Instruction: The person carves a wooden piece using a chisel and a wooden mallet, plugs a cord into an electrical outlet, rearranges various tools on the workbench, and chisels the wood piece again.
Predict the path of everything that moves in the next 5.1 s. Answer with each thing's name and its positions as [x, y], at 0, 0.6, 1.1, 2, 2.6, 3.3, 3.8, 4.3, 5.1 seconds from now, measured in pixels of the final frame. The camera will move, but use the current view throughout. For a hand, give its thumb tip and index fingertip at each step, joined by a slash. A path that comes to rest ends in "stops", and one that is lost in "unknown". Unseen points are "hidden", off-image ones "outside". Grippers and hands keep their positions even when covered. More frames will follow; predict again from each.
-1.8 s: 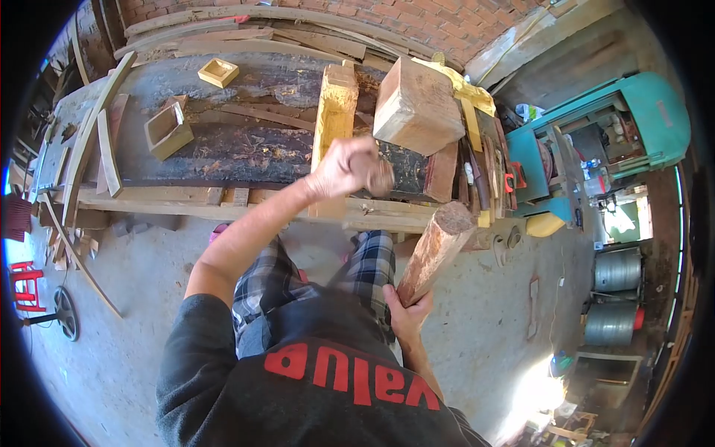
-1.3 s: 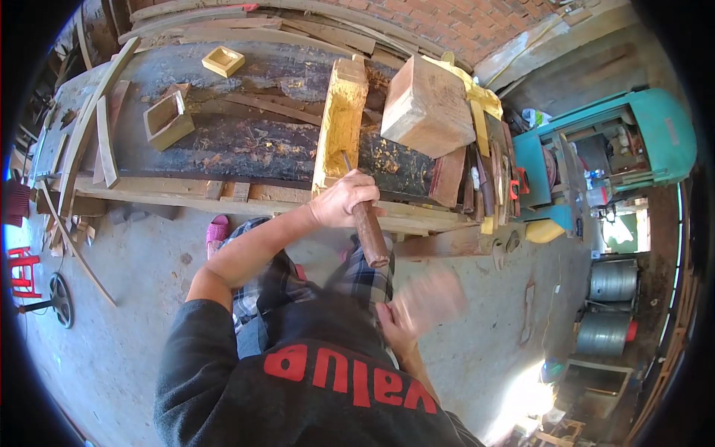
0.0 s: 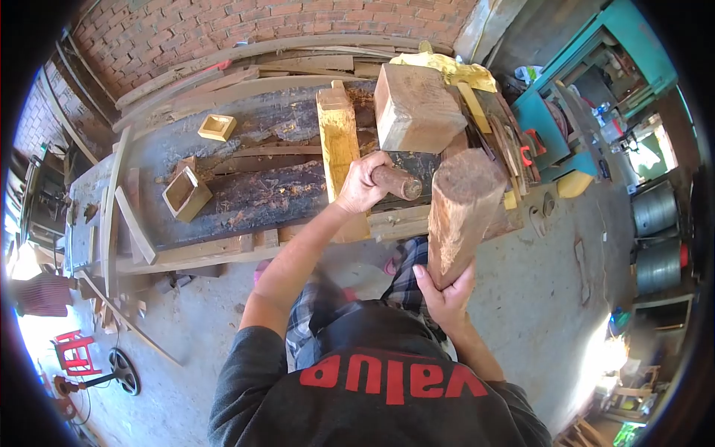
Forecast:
wooden-handled chisel: [378, 178] [343, 94] [341, 98] [331, 88] [328, 92] [353, 91] [328, 85] [335, 88] [350, 88]
wooden club mallet: [458, 223] [466, 173] [470, 162] [425, 111] [386, 31] [401, 42] [401, 27] outside [394, 43]
left hand: [391, 183]/[388, 170] [368, 80]/[357, 93] [361, 92]/[350, 96] [356, 84]/[344, 88] [352, 89]/[345, 94] [372, 88]/[367, 90] [351, 78]/[342, 84] [355, 82]/[347, 86] [367, 85]/[360, 86]
right hand: [419, 265]/[446, 242] [456, 209]/[465, 199] [485, 187]/[483, 174] [433, 129]/[439, 120] [398, 37]/[411, 43] [399, 39]/[419, 43] [394, 29]/[409, 37] outside/[388, 6] [392, 46]/[406, 50]

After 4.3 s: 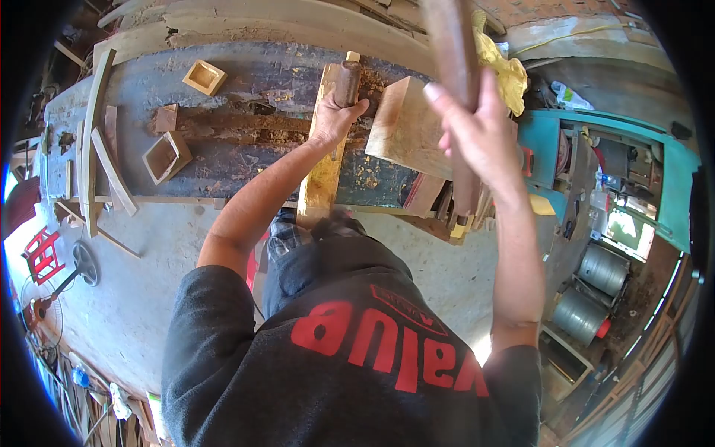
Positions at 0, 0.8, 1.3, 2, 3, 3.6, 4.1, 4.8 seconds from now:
wooden-handled chisel: [343, 98] [359, 102] [347, 105] [351, 88] [344, 97] [333, 135] [334, 111] [340, 105]
wooden club mallet: [460, 89] [423, 123] [434, 112] [427, 113] [458, 89] [422, 130] [408, 138] [436, 121]
left hand: [366, 103]/[357, 99] [378, 109]/[371, 100] [372, 110]/[360, 106] [370, 95]/[362, 88] [364, 104]/[356, 97] [360, 131]/[348, 136] [357, 116]/[348, 111] [363, 112]/[356, 104]
right hand: [424, 93]/[447, 89] [414, 145]/[434, 126] [430, 145]/[443, 114] [416, 139]/[437, 103] [427, 109]/[448, 84] [415, 162]/[435, 133] [398, 181]/[418, 133] [417, 142]/[434, 126]

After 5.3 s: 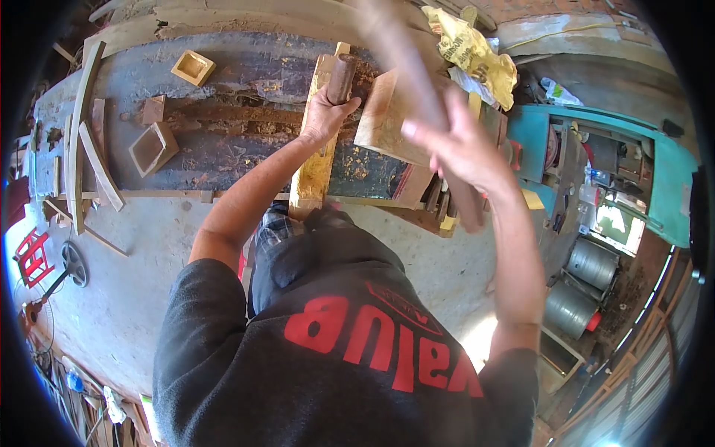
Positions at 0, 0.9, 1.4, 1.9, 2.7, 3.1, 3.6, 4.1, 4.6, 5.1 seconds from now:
wooden-handled chisel: [337, 92] [343, 95] [344, 101] [341, 93] [347, 105] [344, 99] [336, 93] [334, 105] [346, 108] [334, 101]
wooden club mallet: [425, 103] [412, 118] [440, 101] [419, 122] [468, 106] [451, 106] [446, 124] [453, 148] [509, 126] [453, 96]
left hand: [360, 100]/[351, 92] [364, 102]/[357, 98] [364, 112]/[358, 103] [362, 105]/[354, 93] [366, 111]/[356, 99] [364, 107]/[354, 93] [357, 98]/[345, 89] [359, 104]/[343, 107] [372, 108]/[359, 110] [357, 98]/[346, 98]
right hand: [404, 125]/[423, 109] [400, 147]/[416, 128] [416, 121]/[436, 100] [405, 145]/[423, 122] [448, 114]/[458, 97] [433, 121]/[444, 92] [439, 166]/[446, 138] [445, 185]/[445, 164] [501, 112]/[491, 89] [428, 82]/[432, 73]

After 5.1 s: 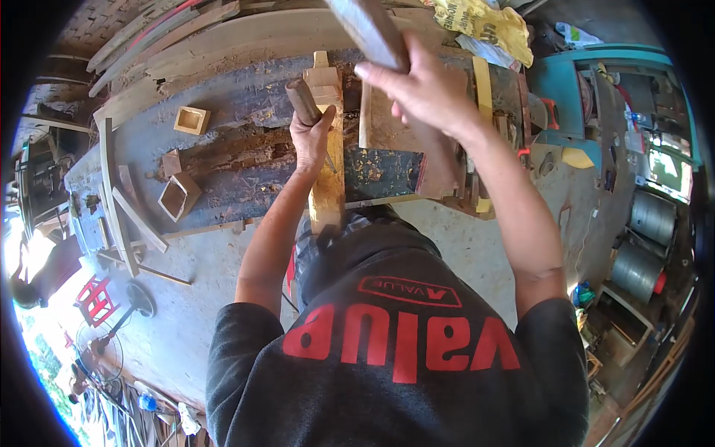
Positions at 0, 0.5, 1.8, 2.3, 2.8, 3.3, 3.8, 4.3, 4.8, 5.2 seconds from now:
wooden club mallet: [402, 78] [410, 83] [406, 108] [382, 116] [394, 99] [389, 89] [389, 94] [402, 81] [386, 114] [373, 122]
left hand: [332, 107]/[323, 110] [336, 113]/[327, 121] [333, 109]/[323, 118] [339, 110]/[327, 115] [334, 100]/[320, 106] [331, 103]/[319, 111] [340, 105]/[331, 103] [329, 101]/[315, 108] [320, 118]/[317, 121] [326, 122]/[327, 113]
right hand: [355, 79]/[378, 60] [373, 91]/[389, 65] [383, 122]/[399, 97] [351, 140]/[371, 92] [362, 117]/[383, 80] [356, 102]/[379, 73] [358, 110]/[380, 74] [351, 82]/[377, 51] [356, 125]/[380, 104] [353, 127]/[366, 90]

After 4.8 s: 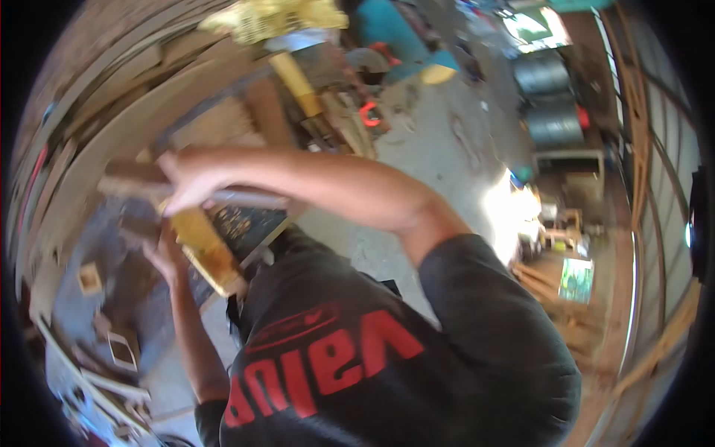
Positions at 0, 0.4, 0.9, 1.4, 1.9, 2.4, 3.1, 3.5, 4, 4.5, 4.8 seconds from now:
wooden-handled chisel: [154, 235] [164, 232] [152, 234] [155, 232] [152, 226] [150, 234] [155, 237] [152, 229] [150, 249] [154, 220] [153, 220]
wooden club mallet: [190, 188] [188, 199] [216, 197] [182, 206] [195, 190] [212, 191] [176, 207] [191, 205] [177, 208] [207, 197] [197, 194]
left hand: [163, 218]/[163, 221] [171, 216]/[168, 208] [162, 214]/[157, 224] [166, 210]/[160, 200] [162, 208]/[159, 215] [158, 213]/[155, 223] [160, 209]/[165, 208] [166, 219]/[164, 208] [159, 231]/[161, 232] [166, 214]/[160, 207] [163, 199]/[158, 213]
right hand: [171, 218]/[183, 181] [173, 219]/[169, 176] [206, 219]/[213, 188] [168, 234]/[176, 187] [189, 225]/[186, 174] [205, 221]/[212, 181] [161, 223]/[157, 168] [186, 237]/[180, 181] [173, 239]/[164, 189] [180, 227]/[195, 203] [167, 219]/[181, 178]

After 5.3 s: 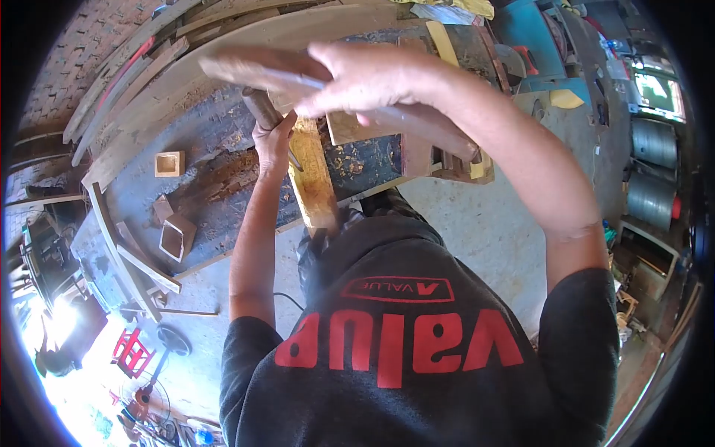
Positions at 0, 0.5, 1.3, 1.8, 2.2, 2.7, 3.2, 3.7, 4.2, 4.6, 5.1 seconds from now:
wooden-handled chisel: [271, 126] [278, 132] [279, 117] [289, 125] [336, 161] [308, 161] [303, 158] [303, 159] [301, 160] [301, 160] hidden
wooden club mallet: [341, 95] [329, 97] [342, 61] [363, 93] [388, 93] [387, 96] [385, 100] [386, 105] [386, 105] [386, 105] hidden
left hand: [293, 111]/[282, 117] [295, 120]/[284, 119] [300, 104]/[290, 109] [308, 115]/[305, 116] [346, 171]/[350, 159] [317, 172]/[326, 166] [314, 188]/[324, 170] [323, 171]/[317, 151] [261, 109]/[307, 91] unknown
right hand: [298, 113]/[316, 82] [299, 123]/[315, 83] [274, 86]/[301, 39] [343, 118]/[367, 88] [376, 107]/[404, 87] [380, 125]/[404, 95] [394, 131]/[415, 106] [435, 135]/[443, 124] [463, 118]/[449, 112] unknown

